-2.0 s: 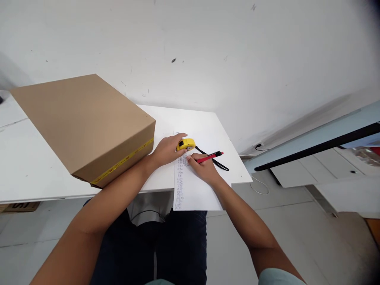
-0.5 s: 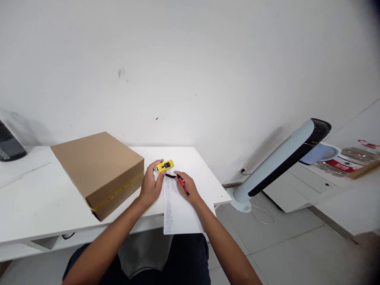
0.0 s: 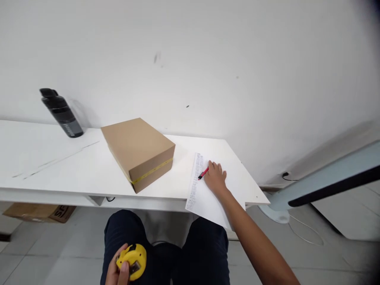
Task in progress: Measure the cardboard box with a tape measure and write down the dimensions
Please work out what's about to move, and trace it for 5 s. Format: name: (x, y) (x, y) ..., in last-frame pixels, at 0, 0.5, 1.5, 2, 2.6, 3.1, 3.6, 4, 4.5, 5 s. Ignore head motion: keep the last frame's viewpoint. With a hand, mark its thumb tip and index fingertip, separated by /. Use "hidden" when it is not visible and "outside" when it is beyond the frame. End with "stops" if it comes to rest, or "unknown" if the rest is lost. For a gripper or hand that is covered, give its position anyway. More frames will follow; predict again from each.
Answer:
cardboard box with yellow tape: (141, 153) (141, 153) (141, 153) (152, 160) (164, 185) (163, 171) stops
yellow tape measure: (184, 194) (167, 275) (147, 216) (166, 219) (191, 239) (187, 235) (220, 203) (232, 173) (231, 171) (227, 170)
red and black pen: (204, 173) (221, 165) stops
sheet of paper with notes: (214, 194) (221, 200) stops
right hand: (208, 171)/(208, 161) outside/(178, 230) (147, 227)/(154, 187) (156, 226)/(177, 194) (183, 244)/(194, 223) (181, 255)/(182, 217) (221, 212)/(223, 189) (243, 175)/(235, 162) (235, 175)/(234, 161) (231, 172)/(230, 159)

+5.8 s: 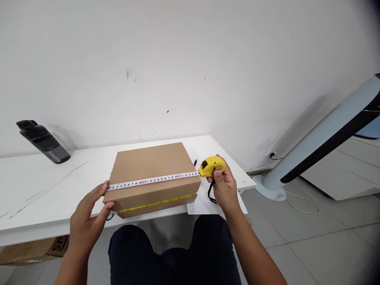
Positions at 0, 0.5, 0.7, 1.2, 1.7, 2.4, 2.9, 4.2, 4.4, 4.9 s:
cardboard box with yellow tape: (153, 178) (154, 166) (157, 168) (157, 168) (144, 171) (142, 180) (151, 182) (152, 177) stops
yellow tape measure: (211, 166) (202, 157) (213, 172) (207, 201) (194, 229) (191, 174) (200, 205) (203, 162) (195, 163) (195, 163)
left hand: (110, 200)/(106, 185) (114, 173)/(111, 171) (129, 193)/(127, 193) (185, 218)/(187, 211) (139, 200)/(122, 185) (133, 210)/(122, 194) (126, 256)/(126, 241) (108, 209)/(114, 200) (121, 211)/(123, 195) (127, 207)/(129, 193)
right hand: (215, 169)/(213, 157) (205, 157)/(204, 151) (216, 175)/(212, 165) (214, 204)/(206, 186) (202, 224)/(179, 194) (187, 160)/(178, 160) (204, 188)/(185, 183) (206, 162)/(205, 153) (199, 163)/(198, 152) (198, 163)/(197, 152)

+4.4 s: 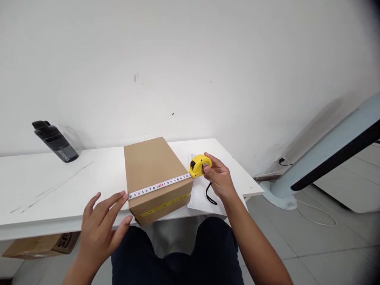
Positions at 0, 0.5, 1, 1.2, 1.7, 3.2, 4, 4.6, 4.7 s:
cardboard box with yellow tape: (156, 178) (156, 178) (158, 177) (156, 172) (157, 173) (157, 173) (157, 173) (157, 190) (159, 188)
yellow tape measure: (200, 165) (200, 165) (200, 166) (200, 167) (191, 214) (188, 213) (190, 209) (203, 235) (206, 237)
left hand: (126, 210)/(128, 195) (131, 207)/(133, 193) (129, 202)/(131, 192) (126, 198)/(128, 194) (174, 229)/(173, 219) (171, 231)/(174, 227) (137, 224)/(133, 209) (146, 243)/(118, 217) (145, 241)/(117, 216)
right hand: (204, 166)/(203, 155) (203, 166)/(202, 155) (202, 167)/(202, 155) (203, 170)/(205, 158) (191, 219)/(191, 192) (190, 207)/(189, 194) (191, 203)/(190, 192) (203, 224)/(192, 194) (207, 227)/(194, 195)

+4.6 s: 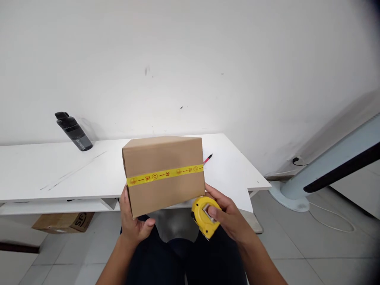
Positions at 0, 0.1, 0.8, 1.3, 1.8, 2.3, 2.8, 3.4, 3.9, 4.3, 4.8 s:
cardboard box with yellow tape: (164, 174) (166, 173) (162, 176) (166, 176) (160, 160) (159, 157) stops
yellow tape measure: (205, 216) (208, 218) (203, 216) (194, 212) (192, 221) (201, 218) (178, 193) (207, 142) (204, 144) (194, 147) (194, 146)
left hand: (153, 219)/(129, 194) (153, 217)/(129, 193) (150, 220)/(130, 195) (159, 216)/(144, 206) (180, 196)/(180, 175) (148, 183)/(150, 172) (164, 203)/(165, 198) (112, 163)/(111, 158) (127, 175)/(134, 163) (138, 172)/(136, 162) (138, 171)/(136, 162)
right hand: (206, 206)/(196, 182) (209, 209)/(199, 182) (203, 208)/(196, 183) (191, 201)/(192, 185) (187, 205)/(182, 205) (204, 210)/(190, 202) (177, 191)/(174, 178) (214, 141)/(215, 135) (218, 140)/(210, 135) (206, 147)/(201, 140) (207, 147)/(201, 140)

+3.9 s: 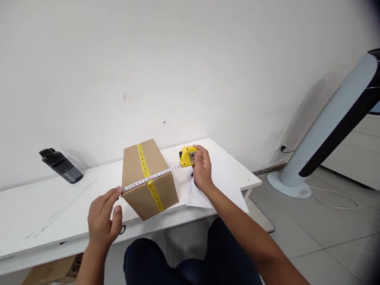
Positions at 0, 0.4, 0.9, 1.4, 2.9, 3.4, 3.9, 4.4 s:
yellow tape measure: (188, 156) (180, 161) (180, 160) (181, 162) (74, 245) (122, 199) (125, 197) (127, 197)
sheet of paper with notes: (216, 184) (216, 184) (216, 184) (216, 184) (216, 184) (210, 183) (203, 182) (200, 183)
left hand: (117, 204)/(122, 190) (128, 198)/(124, 189) (128, 196)/(124, 188) (133, 198)/(132, 196) (92, 235)/(68, 231) (126, 196)/(119, 192) (125, 194)/(119, 188) (178, 278)/(173, 260)
right hand: (198, 151)/(192, 147) (189, 160)/(184, 153) (190, 159)/(185, 153) (189, 162)/(183, 154) (198, 204)/(192, 197) (212, 183)/(201, 174) (198, 168)/(193, 166) (193, 175)/(192, 169)

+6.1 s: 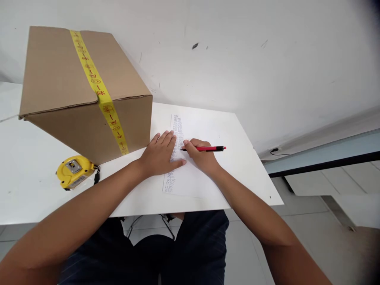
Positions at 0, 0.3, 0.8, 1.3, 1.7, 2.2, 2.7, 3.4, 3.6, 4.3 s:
right hand: (182, 141)/(190, 154) (182, 142)/(190, 155) (182, 141)/(188, 154) (182, 141)/(188, 154) (184, 141)/(188, 154) (184, 141)/(188, 153) (184, 141)/(187, 153) (185, 141)/(187, 153) (186, 140)/(187, 152) (197, 143)/(195, 131)

